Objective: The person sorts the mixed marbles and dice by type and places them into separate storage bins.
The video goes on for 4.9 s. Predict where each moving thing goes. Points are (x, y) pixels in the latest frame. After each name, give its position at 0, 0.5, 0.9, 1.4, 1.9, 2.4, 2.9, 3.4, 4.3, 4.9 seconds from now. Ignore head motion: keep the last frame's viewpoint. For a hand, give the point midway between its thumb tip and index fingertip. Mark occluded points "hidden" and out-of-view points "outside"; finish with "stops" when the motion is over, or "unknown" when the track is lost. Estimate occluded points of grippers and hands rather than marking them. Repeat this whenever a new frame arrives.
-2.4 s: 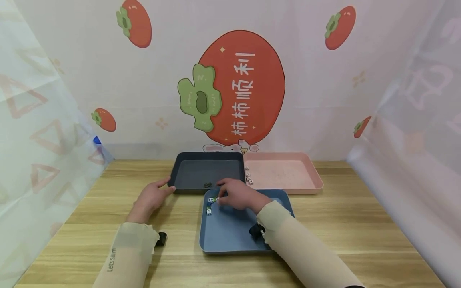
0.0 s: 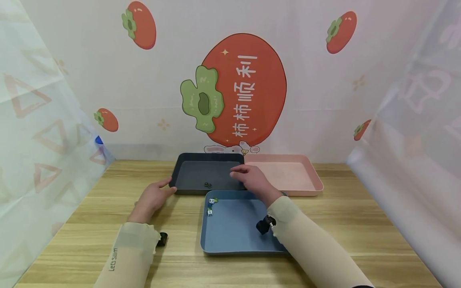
white die: (210, 213) (210, 213) (213, 213) (216, 214) (217, 214) (218, 213) (220, 186) (257, 163) (256, 176) (256, 176)
right hand: (230, 174) (213, 213) (213, 216) (215, 217) (215, 216) (216, 216) (219, 189) (256, 163) (261, 165) (244, 168)

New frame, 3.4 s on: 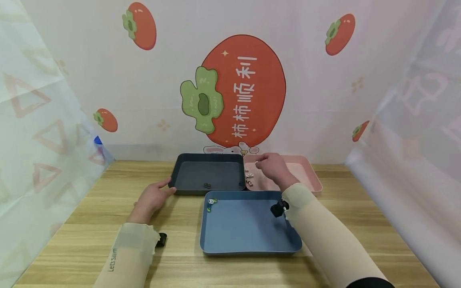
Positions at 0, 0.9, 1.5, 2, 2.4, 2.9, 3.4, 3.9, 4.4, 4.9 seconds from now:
white die: (256, 163) (255, 177) stops
yellow-green glass marble: (215, 201) (215, 201) (215, 201) (215, 201) (215, 201) (217, 201) (220, 203) (219, 199) (230, 171) (241, 164)
right hand: (256, 164) (260, 166) (243, 169) (218, 201) (217, 204) (216, 205) (218, 206) (218, 201) (230, 173) (241, 166)

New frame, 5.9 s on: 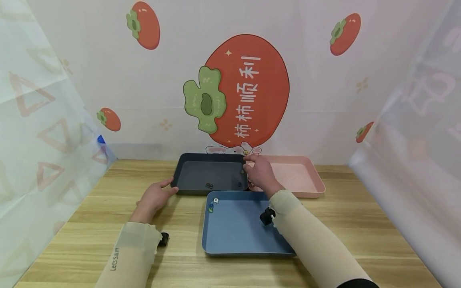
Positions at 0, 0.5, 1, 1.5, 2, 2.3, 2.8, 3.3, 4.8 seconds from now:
white die: (215, 201) (215, 201) (215, 201) (215, 201) (216, 202) (217, 203) (220, 206) (220, 205) (238, 173)
right hand: (244, 162) (236, 164) (221, 176) (214, 201) (217, 204) (218, 205) (218, 209) (219, 209) (237, 175)

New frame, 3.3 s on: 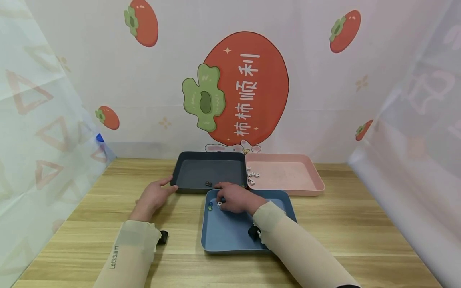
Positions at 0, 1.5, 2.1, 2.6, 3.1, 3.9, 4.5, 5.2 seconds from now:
white die: (220, 203) (237, 171) (256, 164) (256, 175) (256, 186) stops
right hand: (218, 207) (237, 173) (257, 166) (263, 171) (266, 170) (229, 182) (213, 206) (212, 205)

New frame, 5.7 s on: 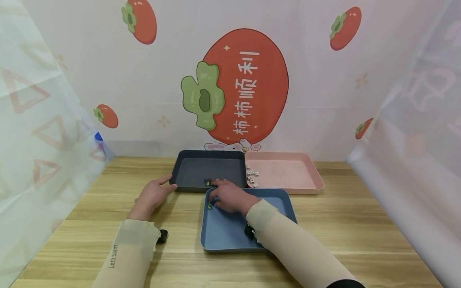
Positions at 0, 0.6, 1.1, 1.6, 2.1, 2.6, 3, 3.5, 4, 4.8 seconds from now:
blue glass marble: (212, 202) (212, 202) (225, 168) (233, 161) hidden hidden hidden hidden hidden hidden
right hand: (212, 205) (211, 205) (223, 170) (232, 160) (235, 158) (235, 161) (231, 165) (217, 180) (210, 203) (210, 209)

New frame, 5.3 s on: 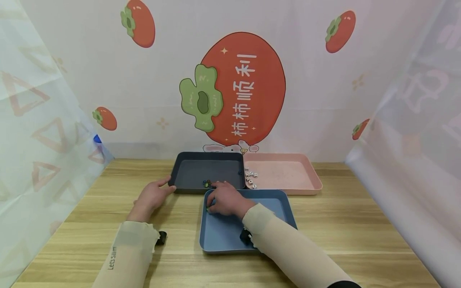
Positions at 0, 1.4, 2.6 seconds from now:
green glass marble: (208, 209) (209, 198) (234, 169)
right hand: (208, 211) (208, 199) (234, 170)

